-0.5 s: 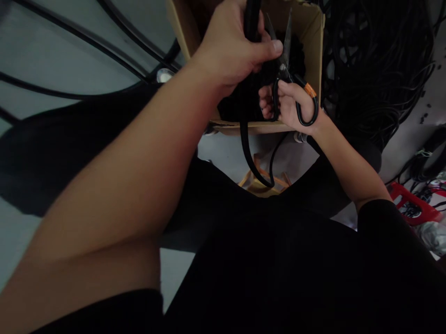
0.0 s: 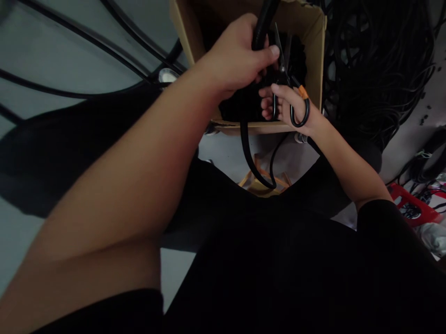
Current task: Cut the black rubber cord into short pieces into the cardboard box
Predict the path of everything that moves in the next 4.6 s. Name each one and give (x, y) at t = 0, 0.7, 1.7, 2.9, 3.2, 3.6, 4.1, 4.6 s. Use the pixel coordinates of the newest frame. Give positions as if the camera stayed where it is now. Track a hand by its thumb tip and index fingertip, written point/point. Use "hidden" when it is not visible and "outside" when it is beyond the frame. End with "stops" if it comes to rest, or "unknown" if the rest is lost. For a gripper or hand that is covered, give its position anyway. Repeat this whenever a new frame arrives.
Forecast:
black scissors with orange band: (286, 80) (286, 98) (285, 107) (292, 108) (287, 111) (286, 106) (286, 99) (291, 109)
long black rubber cord: (244, 125) hidden (219, 149) (217, 137) (223, 141) (229, 147) (227, 138) (224, 136)
right hand: (257, 75)/(262, 94) (262, 100)/(279, 108) (263, 109)/(283, 115) (271, 114)/(290, 115) (263, 115)/(280, 120) (261, 111)/(275, 113) (260, 97)/(284, 111) (268, 113)/(286, 117)

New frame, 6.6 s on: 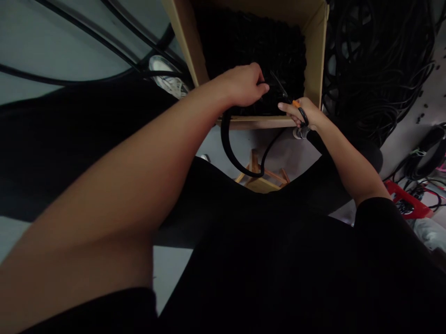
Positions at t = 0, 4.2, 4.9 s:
black scissors with orange band: hidden (262, 166) (262, 131)
long black rubber cord: (225, 130) (172, 87) (237, 114)
left hand: (277, 92)/(270, 86) outside/(174, 27) (247, 117)/(239, 111)

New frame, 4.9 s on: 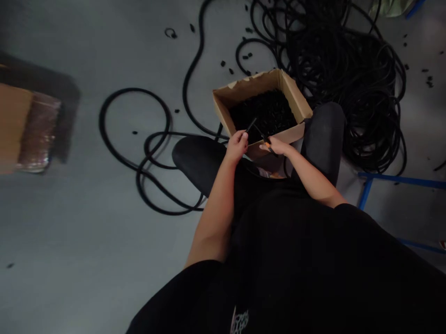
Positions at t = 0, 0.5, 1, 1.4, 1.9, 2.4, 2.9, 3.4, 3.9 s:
black scissors with orange band: (266, 139) (267, 141) (267, 140) (260, 142) (274, 157) (275, 158) (277, 160) (277, 147) (269, 149)
long black rubber cord: (246, 133) (247, 133) (232, 151) (237, 153) (246, 159) (253, 156) (254, 158) (255, 159) (256, 155)
open cardboard box: (262, 111) (262, 111) (262, 111) (262, 111) (269, 133) (267, 124) stops
left hand: (249, 129)/(248, 134) (250, 132)/(246, 134) (225, 126)/(226, 137) (229, 128)/(229, 137) (241, 126)/(239, 134) (258, 141)/(255, 144) (256, 133)/(255, 137) (257, 130)/(256, 137) (262, 128)/(258, 138)
right hand: (259, 149)/(267, 147) (263, 146)/(266, 146) (267, 139)/(267, 134) (260, 147)/(264, 141) (271, 160)/(275, 159) unknown

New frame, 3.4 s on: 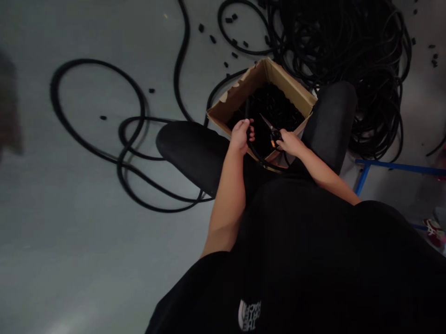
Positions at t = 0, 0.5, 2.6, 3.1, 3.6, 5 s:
long black rubber cord: (250, 148) (252, 143) (257, 130) (258, 133) (262, 134) (258, 142)
left hand: (251, 114)/(250, 122) (257, 112)/(253, 124) (258, 129)/(258, 130) (267, 129)/(262, 132) (272, 133)/(265, 135) (269, 131)/(262, 132)
right hand: (278, 142)/(278, 137) (271, 142)/(270, 138) (269, 138)/(271, 141) (262, 139)/(268, 138) unknown

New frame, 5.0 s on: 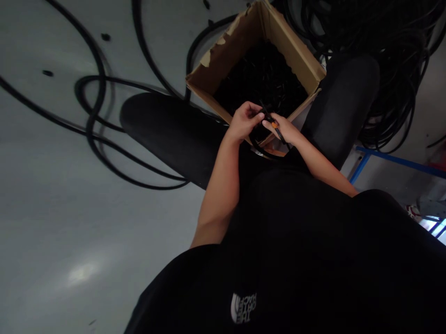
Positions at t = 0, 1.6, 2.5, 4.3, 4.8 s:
long black rubber cord: (254, 125) (251, 125) (247, 124) (249, 112) (252, 113)
left hand: (267, 114)/(258, 113) (254, 100)/(247, 109) (246, 87)/(241, 97) (265, 111)/(252, 112) unknown

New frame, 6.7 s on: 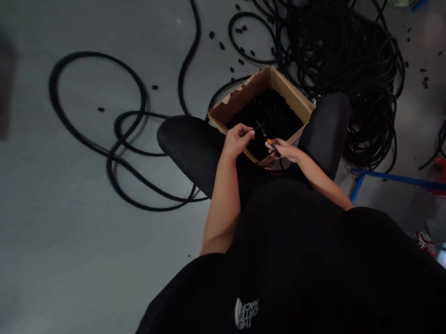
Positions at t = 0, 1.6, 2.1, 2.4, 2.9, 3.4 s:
left hand: (259, 130)/(250, 132) (255, 133)/(250, 135) (264, 133)/(258, 136) (262, 135)/(260, 136) (265, 134)/(262, 136) (264, 134)/(258, 136)
right hand: (261, 144)/(268, 145) (261, 150)/(274, 148) (253, 147)/(270, 150) (252, 150)/(269, 150) (256, 147)/(271, 150) (258, 148)/(271, 149)

